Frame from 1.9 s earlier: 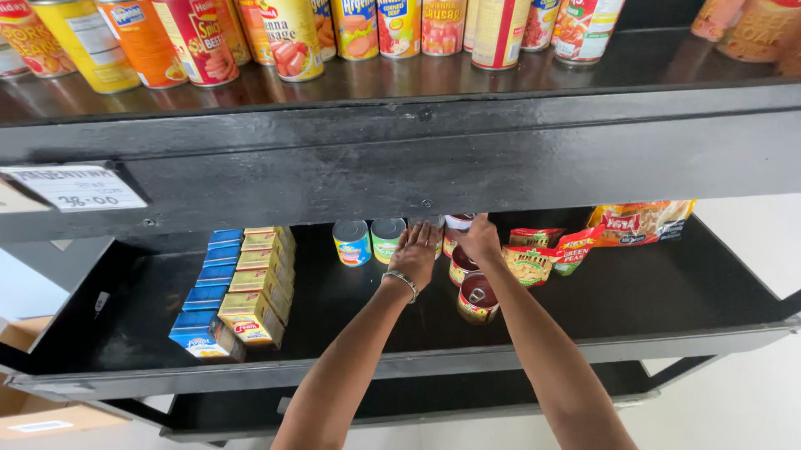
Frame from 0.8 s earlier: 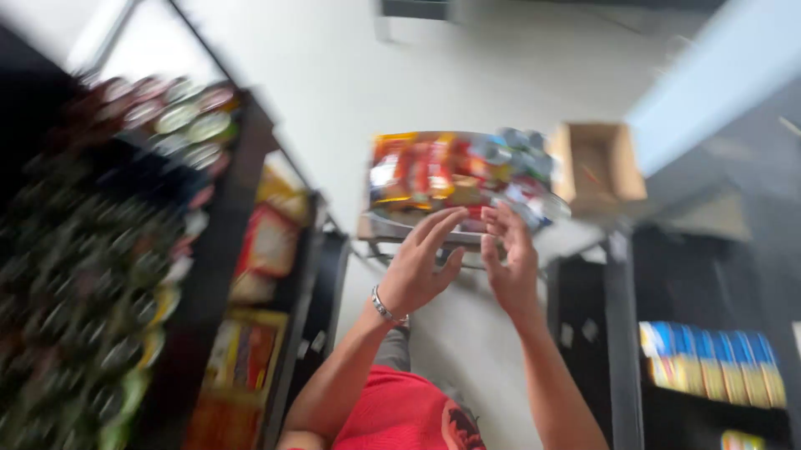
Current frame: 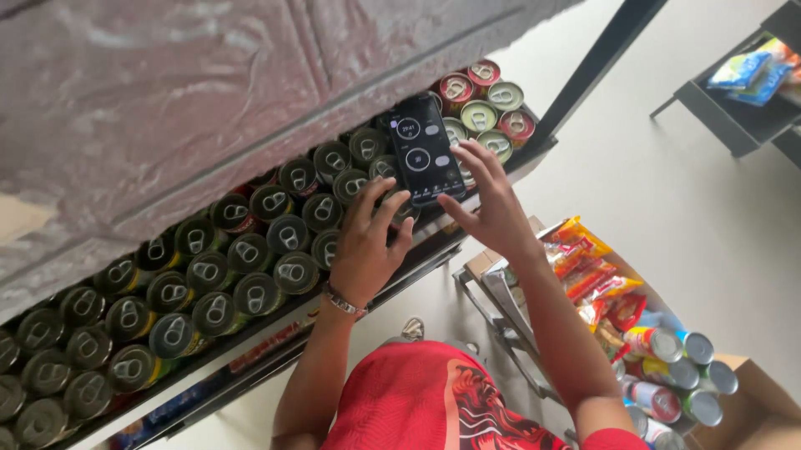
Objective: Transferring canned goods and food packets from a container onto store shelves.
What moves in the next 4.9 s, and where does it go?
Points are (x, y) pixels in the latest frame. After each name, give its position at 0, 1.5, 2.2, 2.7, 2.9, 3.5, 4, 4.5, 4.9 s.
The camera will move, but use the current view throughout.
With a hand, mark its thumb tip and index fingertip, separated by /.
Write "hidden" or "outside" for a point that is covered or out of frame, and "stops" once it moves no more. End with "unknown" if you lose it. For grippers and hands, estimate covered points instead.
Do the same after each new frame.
white can with maroon pull-tab lid: (656, 400) (656, 400) (736, 151) (698, 169) (716, 151) (659, 295) outside outside outside
tall blue and white can: hidden (679, 226) (690, 207) stops
left hand: (408, 220)/(404, 190) (655, 166)/(669, 164) (674, 146)/(699, 137) (688, 137)/(703, 133) (698, 133)/(728, 134) (623, 277)/(658, 308) (554, 427)/outside outside outside
right hand: (441, 199)/(454, 147) (662, 221)/(713, 245) (683, 164)/(729, 167) (662, 182)/(692, 188) (662, 162)/(700, 180) (620, 279)/(637, 323) (567, 431)/outside outside outside

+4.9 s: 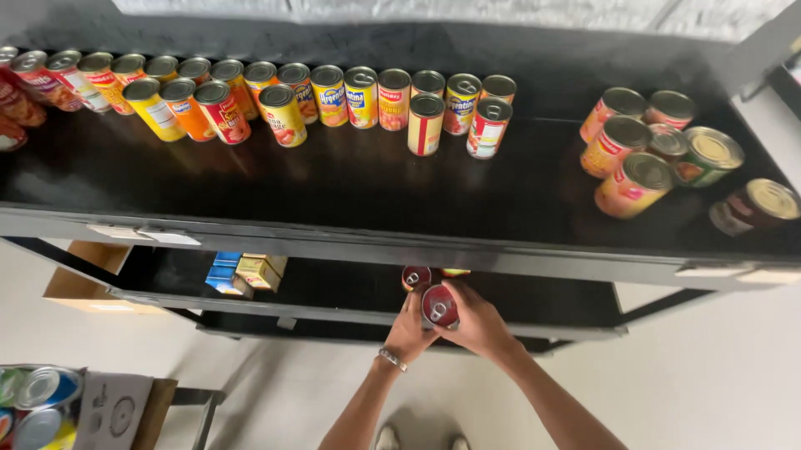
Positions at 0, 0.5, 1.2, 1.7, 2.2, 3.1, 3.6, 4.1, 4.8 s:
white can with maroon pull-tab lid: (439, 306) (455, 259) (435, 203) (438, 206) (433, 219) stops
tall blue and white can: (48, 387) (48, 387) (48, 387) (48, 387) (48, 387) (48, 387) (48, 387) (41, 372) (36, 351)
left hand: (443, 328)/(419, 284) (461, 272)/(447, 238) (447, 216)/(421, 188) (435, 224)/(419, 202) (427, 269)/(422, 253) outside outside (68, 391)/(29, 384) (56, 356)/(38, 328)
right hand: (437, 328)/(446, 280) (447, 274)/(463, 236) (433, 222)/(453, 196) (440, 235)/(446, 220) (463, 288)/(464, 266) (255, 422)/(235, 409) outside/(142, 443) (118, 361)/(121, 349) (93, 359)/(118, 331)

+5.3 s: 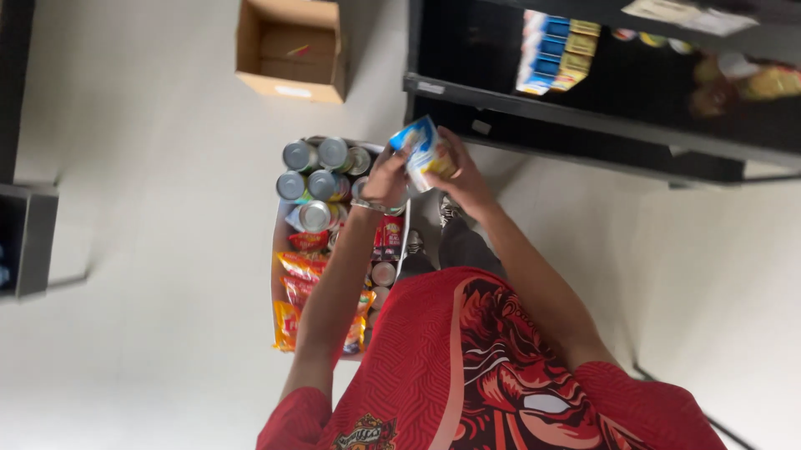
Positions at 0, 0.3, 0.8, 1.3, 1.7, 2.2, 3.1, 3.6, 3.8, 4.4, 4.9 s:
tall blue and white can: (422, 153) (462, 172) (545, 158) (540, 79) (498, 25) (503, 5) (495, 43) stops
yellow and blue can with grey lid: (408, 196) (408, 196) (408, 196) (408, 196) (408, 196) (408, 196) (408, 196) (408, 196) (429, 177) (415, 166) (452, 186)
left hand: (405, 149)/(412, 134) (471, 181)/(462, 146) (551, 181)/(539, 129) (546, 99)/(524, 60) (508, 46)/(488, 15) (514, 21)/outside (516, 150)/(513, 134) (396, 223)/(384, 213) (387, 229)/(373, 221) (398, 201)/(390, 192) (460, 206)/(434, 168)
right hand: (425, 177)/(439, 130) (486, 178)/(490, 153) (549, 176)/(558, 133) (543, 108)/(564, 60) (527, 98)/(541, 61) (521, 68)/(526, 44) (530, 175)/(529, 152) (476, 184)/(463, 165) (440, 172)/(427, 150) (421, 168)/(413, 137) (445, 161)/(453, 175)

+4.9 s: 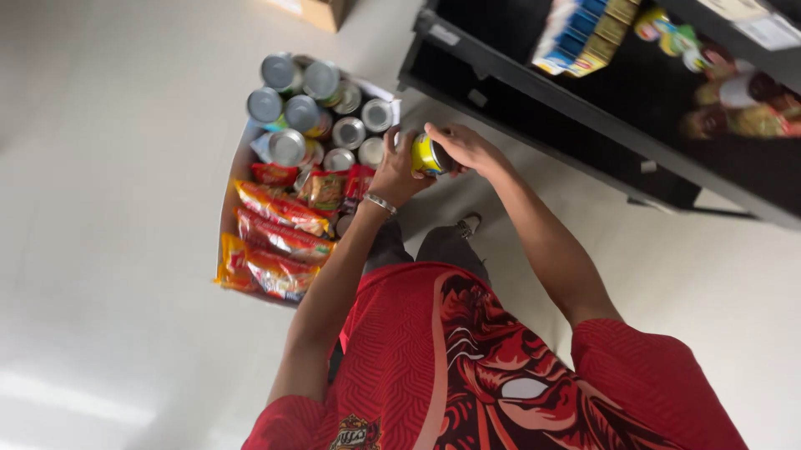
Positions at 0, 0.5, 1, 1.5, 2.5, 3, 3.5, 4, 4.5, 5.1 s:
yellow and blue can with grey lid: (431, 155) (571, 208) (729, 259) (674, 228) (648, 130) (623, 55) (603, 40) stops
left hand: (433, 184)/(414, 129) (522, 216)/(524, 176) (627, 255)/(624, 207) (593, 242)/(596, 198) (591, 111)/(613, 66) (568, 98)/(591, 47) (565, 101)/(589, 55) (589, 170)/(592, 141) (570, 229)/(557, 198) (325, 221)/(297, 202)
right hand: (430, 122)/(434, 144) (530, 217)/(549, 152) (648, 254)/(645, 201) (612, 239)/(620, 193) (613, 130)/(633, 92) (603, 56)/(614, 20) (588, 47)/(603, 17) (598, 162)/(606, 157) (589, 197)/(595, 192) (385, 183)/(372, 169)

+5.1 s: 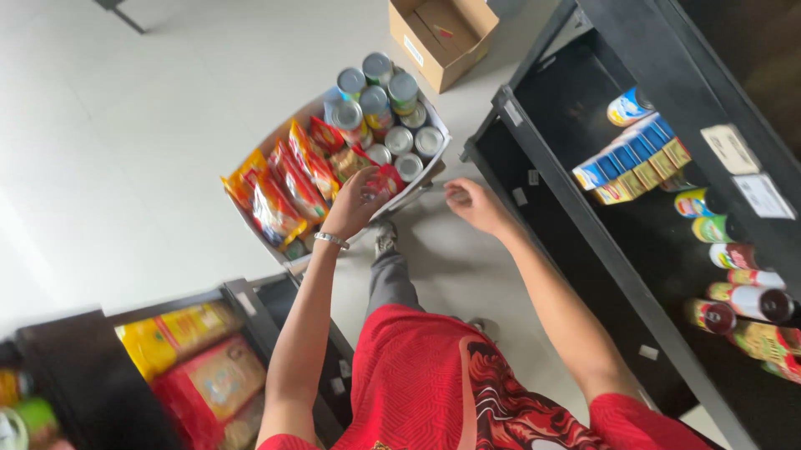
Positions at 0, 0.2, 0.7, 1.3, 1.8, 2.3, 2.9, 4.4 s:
yellow and blue can with grey lid: (376, 106) (376, 106) (375, 121) (387, 130) (433, 183) (552, 274) (626, 312) (657, 231)
left hand: (387, 195)/(376, 169) (369, 165)/(361, 137) (360, 146)/(354, 129) (363, 154)/(359, 137) (364, 144)/(365, 122) (520, 294)/(537, 252) (583, 316)/(605, 287) (570, 242)/(592, 229)
right hand: (450, 205)/(446, 188) (402, 171)/(408, 143) (382, 143)/(379, 108) (378, 161)/(385, 126) (428, 196)/(451, 184) (529, 279)/(562, 273) (599, 310)/(635, 301) (594, 243)/(618, 237)

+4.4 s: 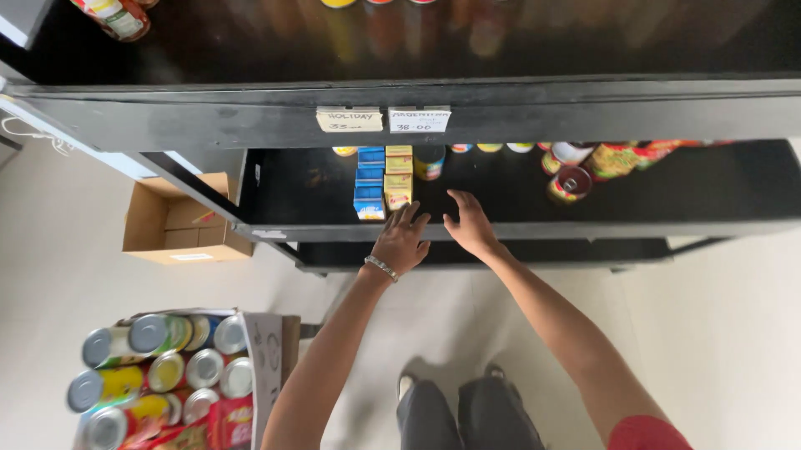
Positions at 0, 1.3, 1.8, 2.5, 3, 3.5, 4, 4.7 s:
left hand: (426, 245)/(426, 214) (467, 313)/(477, 282) (450, 298)/(471, 273) (452, 298)/(468, 270) (451, 302)/(467, 276) (451, 301)/(468, 279) (446, 305)/(460, 284) outside
right hand: (446, 215)/(454, 189) (460, 351)/(466, 325) (457, 348)/(457, 311) (457, 345)/(458, 299) (457, 339)/(460, 295) (455, 351)/(462, 296) (449, 356)/(449, 307) outside/(197, 449)

